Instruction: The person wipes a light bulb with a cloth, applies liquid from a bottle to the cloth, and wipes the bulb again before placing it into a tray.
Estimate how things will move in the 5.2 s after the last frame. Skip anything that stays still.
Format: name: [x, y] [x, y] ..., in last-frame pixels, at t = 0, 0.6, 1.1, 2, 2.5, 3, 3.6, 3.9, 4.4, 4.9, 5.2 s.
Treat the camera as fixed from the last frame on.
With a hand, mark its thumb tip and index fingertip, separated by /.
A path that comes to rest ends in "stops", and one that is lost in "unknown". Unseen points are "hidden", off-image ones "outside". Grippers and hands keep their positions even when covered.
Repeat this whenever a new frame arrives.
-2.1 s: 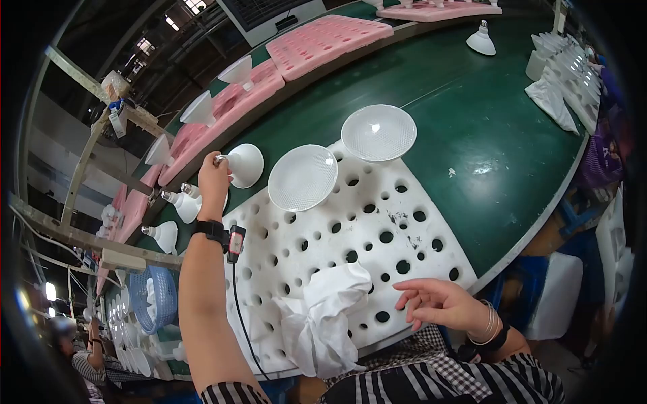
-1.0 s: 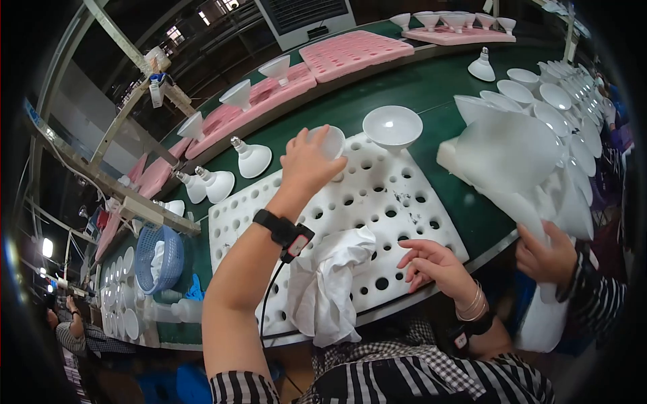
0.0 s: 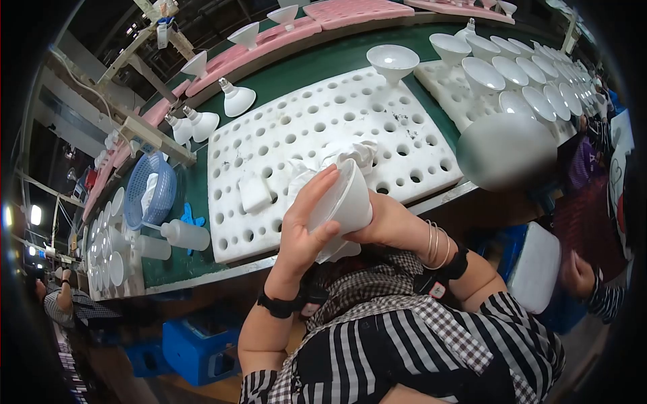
white reflector light bulb: [346, 199] [335, 194] [332, 191] [318, 195] [323, 194] [321, 197] [318, 199] [321, 196] stops
left hand: [342, 228]/[334, 174] [304, 213]/[309, 185] [309, 205]/[307, 184] [288, 221]/[288, 193] [288, 203]/[292, 185] [289, 207]/[290, 189] [291, 217]/[289, 196] [292, 215]/[291, 192] [296, 204]/[295, 190] [294, 207]/[297, 191] [260, 201]/[252, 183]
right hand: [346, 237]/[339, 202] [341, 227]/[337, 183] [338, 225]/[337, 180] [329, 225]/[337, 167] [327, 229]/[342, 170] [326, 234]/[341, 173] [327, 234]/[342, 174] [328, 234]/[343, 174] [328, 234]/[345, 175] [328, 234]/[345, 175] [335, 227]/[348, 168]

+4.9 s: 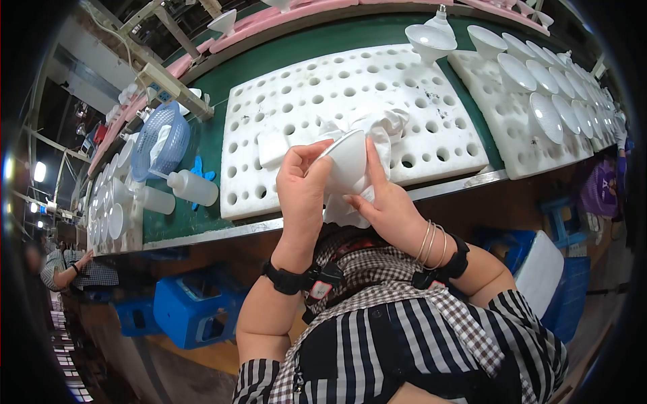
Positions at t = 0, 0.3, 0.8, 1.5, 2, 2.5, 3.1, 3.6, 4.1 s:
white reflector light bulb: [345, 162] [346, 159] [361, 148] [355, 147] [357, 149] [357, 150] [358, 157] [392, 136] [419, 148]
white cloth: [379, 134] [379, 134] [379, 134] [379, 134] [379, 134] [379, 134] [379, 134] [356, 169] [408, 136]
small white sponge pad: [272, 148] [277, 148] [331, 108] [276, 139] [252, 154] stops
left hand: [321, 162]/[325, 146] [281, 156]/[274, 137] [343, 145]/[349, 119] [276, 151]/[266, 132] [328, 151]/[332, 137] [323, 161]/[328, 145] [332, 170]/[336, 144] [341, 146]/[324, 120] [388, 118]/[391, 102]
right hand: [351, 198]/[376, 138] [359, 190]/[380, 132] [364, 177]/[376, 122] [369, 172]/[373, 132] [363, 183]/[376, 135] [364, 183]/[378, 132] [363, 189]/[382, 132] [398, 168]/[406, 128] [404, 170]/[410, 128]

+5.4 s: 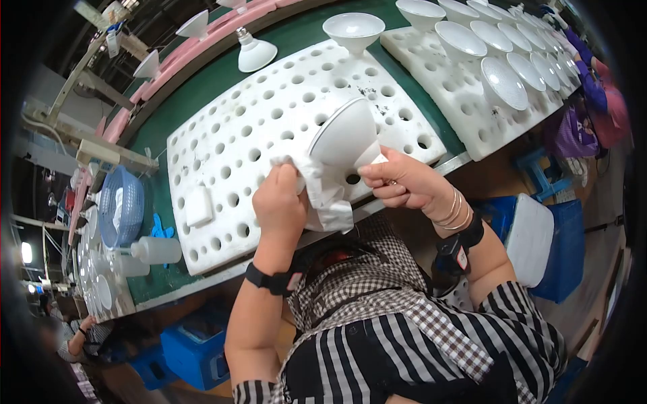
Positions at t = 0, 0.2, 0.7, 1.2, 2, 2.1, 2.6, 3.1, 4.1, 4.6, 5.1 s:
white reflector light bulb: [347, 136] [344, 138] [343, 136] [326, 160] [325, 164] [325, 164] [316, 170] [303, 166] [308, 150] [294, 184] [306, 151]
white cloth: [321, 189] [306, 184] [310, 178] [260, 238] stops
small white sponge pad: [198, 205] [198, 205] [198, 205] [198, 205] [198, 205] [198, 205] [198, 187] [263, 144] [288, 174] [285, 152] [278, 163]
left hand: [304, 180]/[300, 170] [285, 171]/[279, 160] [287, 156]/[280, 144] [305, 166]/[304, 142] [301, 169]/[304, 144] [300, 169]/[303, 144] [202, 183]/[195, 174] [266, 178]/[264, 151] [290, 208]/[288, 187] [270, 164]/[278, 147] [255, 162]/[275, 145]
right hand: [363, 172]/[357, 161] [356, 176]/[353, 162] [348, 183]/[348, 161] [334, 205]/[343, 167] [334, 209]/[346, 166] [334, 209]/[346, 168] [333, 205]/[344, 158] [320, 198]/[324, 148] [331, 170]/[329, 149] [334, 209]/[309, 174] [338, 189]/[333, 138]

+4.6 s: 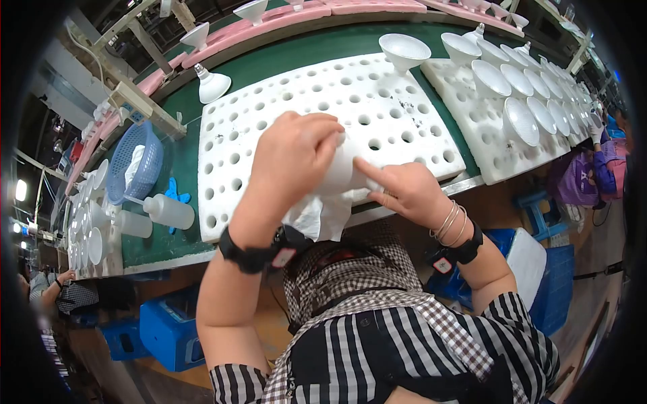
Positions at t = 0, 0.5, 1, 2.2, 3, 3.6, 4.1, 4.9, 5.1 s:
white reflector light bulb: [342, 167] [363, 138] [351, 148] [360, 138] [347, 156] [331, 139] [361, 154] [349, 184] [348, 174]
small white sponge pad: [332, 140] [319, 149] hidden [321, 116] [281, 131] [302, 149] [321, 165] [269, 157] [268, 149]
left hand: [333, 141]/[341, 129] [314, 137]/[330, 130] [303, 147]/[308, 127] [327, 148]/[337, 125] [292, 141]/[294, 120] [316, 131]/[311, 114] [310, 141]/[316, 129] [293, 149]/[291, 136] [287, 136]/[289, 130]
right hand: [372, 197]/[358, 160] [383, 177]/[389, 132] [394, 167]/[372, 160] [384, 163]/[377, 170] [393, 154]/[373, 153] [384, 169]/[397, 115] [371, 185]/[388, 118] [394, 153]/[349, 150] [374, 205]/[376, 126]

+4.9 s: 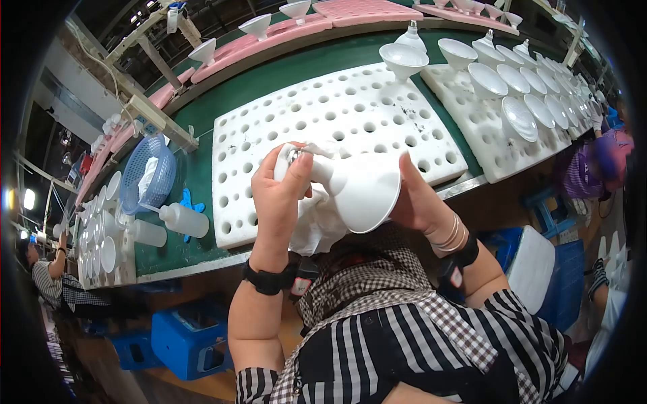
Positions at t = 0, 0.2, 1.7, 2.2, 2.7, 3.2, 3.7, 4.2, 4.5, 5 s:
white reflector light bulb: [358, 186] [357, 177] [370, 177] [367, 180] [378, 173] [370, 180] [361, 191] [368, 184] stops
small white sponge pad: [284, 162] [283, 155] [297, 151] [295, 132] [344, 160] [302, 141] [285, 165] [317, 154] [318, 156] [308, 153]
left hand: [306, 155]/[303, 144] [300, 144]/[301, 138] [316, 146]/[316, 140] [316, 162]/[319, 138] [331, 179]/[338, 159] [312, 168]/[319, 147] [306, 162]/[306, 149] [332, 178]/[334, 157] [327, 186]/[335, 165] [315, 183]/[323, 164]
right hand: [397, 154]/[357, 155] [381, 202]/[380, 132] [384, 208]/[392, 138] [385, 178]/[374, 151] [379, 185]/[393, 137] [396, 171]/[374, 152] [405, 158]/[352, 164] [387, 167]/[362, 155] [389, 168]/[362, 164] [398, 166]/[365, 165]

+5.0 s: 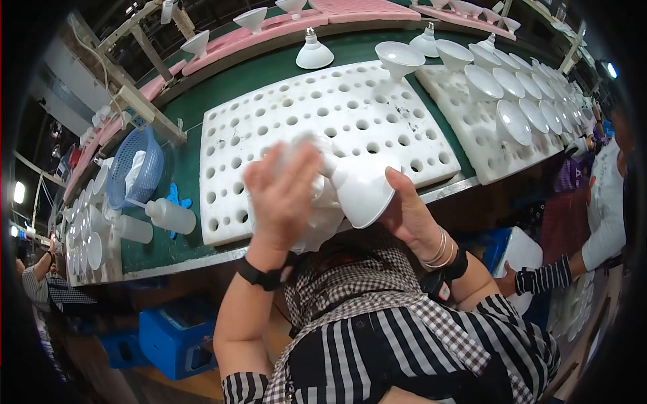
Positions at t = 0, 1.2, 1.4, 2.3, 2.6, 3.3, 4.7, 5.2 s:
white reflector light bulb: [363, 186] [368, 184] [365, 185] [368, 179] [365, 176] [366, 179] [366, 169] [374, 184]
small white sponge pad: [301, 149] [268, 151] [284, 168] [290, 156] [279, 169] [331, 149] [288, 146] [290, 139]
left hand: [308, 180]/[316, 161] [268, 153]/[273, 141] [284, 166]/[287, 146] [283, 160]/[288, 144] [301, 169]/[292, 144] [326, 164]/[338, 145] [281, 137]/[292, 129] [282, 136]/[291, 120]
right hand: [394, 165]/[359, 163] [394, 184]/[376, 149] [397, 174]/[367, 153] [394, 177]/[379, 143] [378, 195]/[386, 130] [409, 180]/[361, 139] [392, 191]/[381, 136] [426, 151]/[361, 155]

